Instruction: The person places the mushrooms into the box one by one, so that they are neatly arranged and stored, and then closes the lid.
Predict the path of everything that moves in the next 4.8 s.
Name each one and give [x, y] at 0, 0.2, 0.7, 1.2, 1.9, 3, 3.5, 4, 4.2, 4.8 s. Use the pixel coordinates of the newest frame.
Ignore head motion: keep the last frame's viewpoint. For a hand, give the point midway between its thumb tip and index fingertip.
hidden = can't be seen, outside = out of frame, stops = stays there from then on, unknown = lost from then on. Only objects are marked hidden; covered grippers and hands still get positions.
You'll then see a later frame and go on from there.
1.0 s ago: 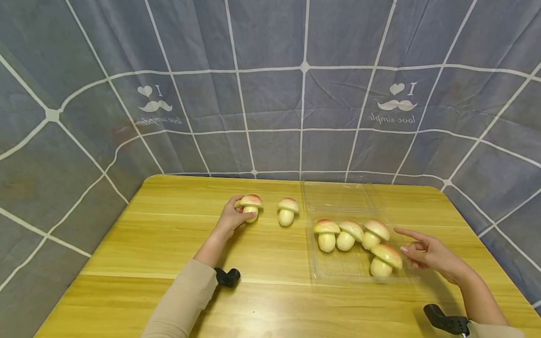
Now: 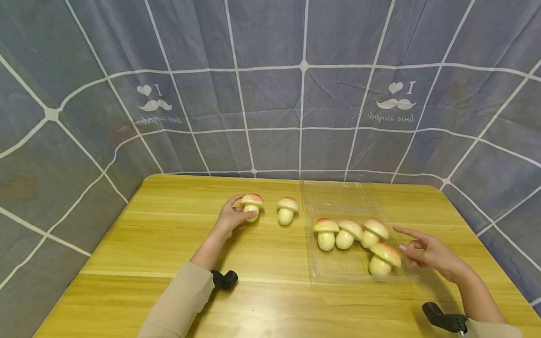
yellow toy mushroom with reddish cap: [252, 206] [253, 206] [255, 207] [258, 208] [265, 211] [281, 224] [290, 229] [300, 232] [306, 234] [317, 240]
left hand: [248, 203] [249, 203] [252, 204] [253, 205] [261, 209] [277, 222] [285, 224] [296, 229] [301, 230] [313, 236]

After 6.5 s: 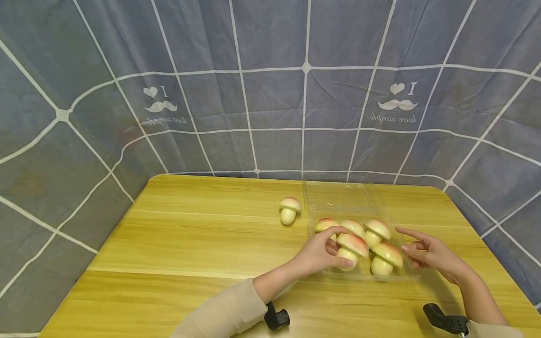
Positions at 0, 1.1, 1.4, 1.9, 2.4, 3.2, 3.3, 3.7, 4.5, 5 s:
yellow toy mushroom with reddish cap: [351, 250] [360, 254] [361, 254] [361, 255] stops
left hand: [350, 248] [361, 252] [362, 252] [361, 255] [359, 257] [357, 258] [356, 256] [354, 253] [330, 226] [299, 211]

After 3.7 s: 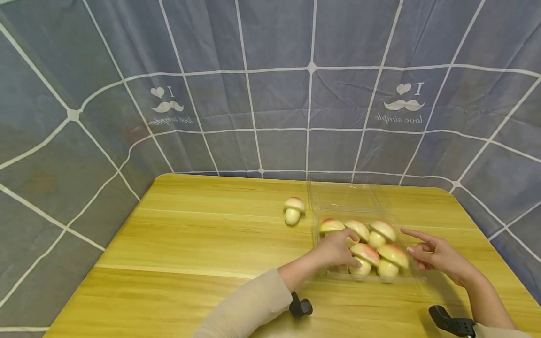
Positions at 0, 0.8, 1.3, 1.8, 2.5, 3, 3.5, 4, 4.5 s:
left hand: [358, 254] [334, 227] [304, 211] [286, 207] [282, 208] [284, 207] [285, 206] [292, 208] [294, 208]

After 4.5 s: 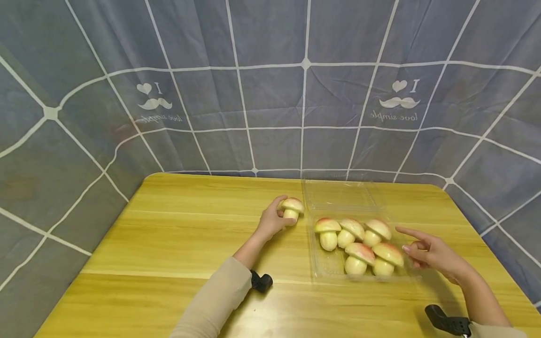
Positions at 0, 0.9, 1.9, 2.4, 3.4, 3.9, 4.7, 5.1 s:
yellow toy mushroom with reddish cap: [292, 209] [288, 213] [291, 222] [295, 224] [307, 229] [308, 229] [323, 239] [333, 247]
left hand: [289, 208] [285, 212] [288, 221] [291, 223] [303, 228] [302, 228] [318, 238] [330, 246]

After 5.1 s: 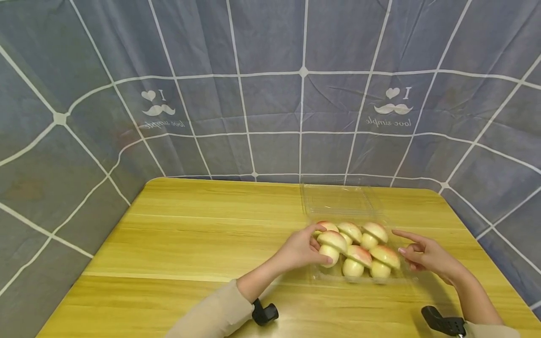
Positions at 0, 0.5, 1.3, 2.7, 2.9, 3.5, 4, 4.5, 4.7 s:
yellow toy mushroom with reddish cap: [330, 247] [333, 250] [334, 257] [331, 259] stops
left hand: [327, 246] [330, 249] [329, 257] [327, 257] [327, 257] [316, 238] [306, 219] [301, 206] [301, 207]

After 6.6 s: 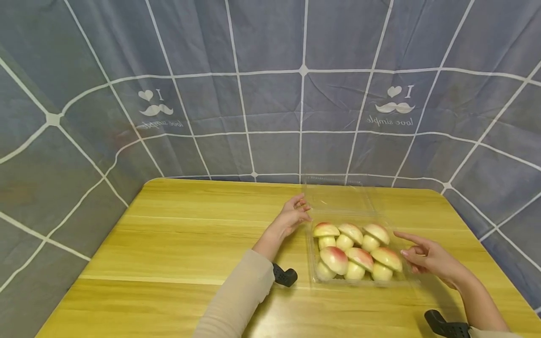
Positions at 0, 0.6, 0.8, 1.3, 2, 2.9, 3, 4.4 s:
clear plastic box's hinged lid: [339, 195] [344, 183] [346, 182] [348, 181] [354, 186] [361, 201] [361, 200] [358, 239]
left hand: [305, 206] [306, 204] [306, 205] [306, 206] [307, 211] [305, 216] [305, 216] [306, 223]

